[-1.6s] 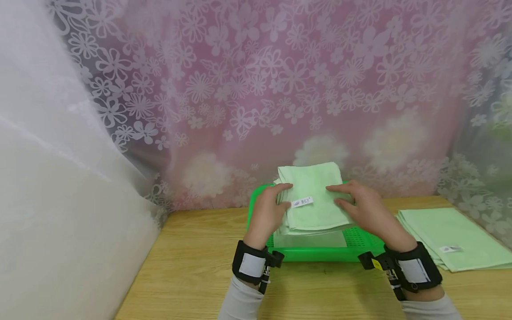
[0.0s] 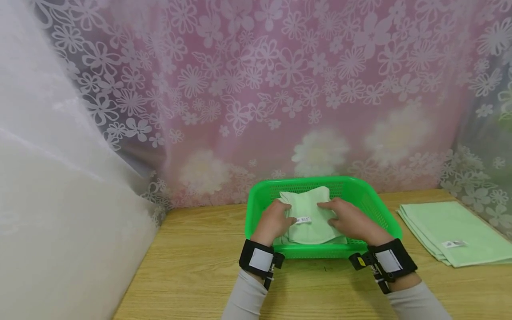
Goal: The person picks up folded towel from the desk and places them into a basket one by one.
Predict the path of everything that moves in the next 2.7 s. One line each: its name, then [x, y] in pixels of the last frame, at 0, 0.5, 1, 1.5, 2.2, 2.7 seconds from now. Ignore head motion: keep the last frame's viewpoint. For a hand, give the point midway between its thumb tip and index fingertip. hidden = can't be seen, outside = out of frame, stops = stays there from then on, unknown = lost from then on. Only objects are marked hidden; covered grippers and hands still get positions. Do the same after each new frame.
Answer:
left hand: [297, 214] [290, 222] [298, 217] [313, 230] [311, 220] [310, 214]
right hand: [326, 214] [333, 217] [330, 216] [318, 224] [314, 218] [323, 205]

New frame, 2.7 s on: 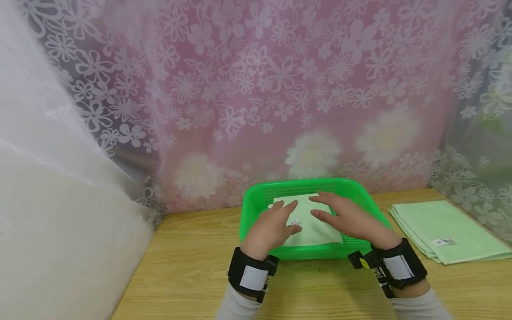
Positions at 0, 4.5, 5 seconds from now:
folded light green towel: [447, 231] [419, 311] outside
left hand: [302, 215] [391, 307] [410, 309]

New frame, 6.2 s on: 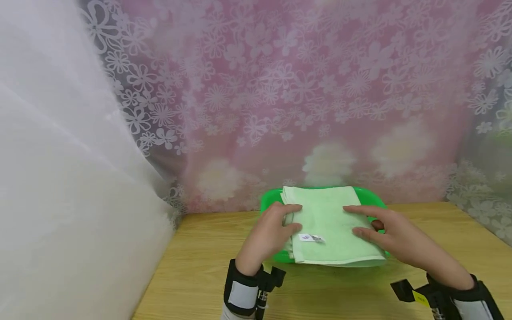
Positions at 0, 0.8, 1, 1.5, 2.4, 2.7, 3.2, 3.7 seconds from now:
folded light green towel: [330, 225] [321, 203] [321, 207] [321, 218] stops
left hand: [305, 216] [300, 197] [301, 203] [303, 214] [298, 221] [297, 222] [296, 223] [316, 229]
right hand: [350, 218] [340, 196] [340, 200] [338, 210] [342, 219] [341, 221] [342, 224] [328, 228]

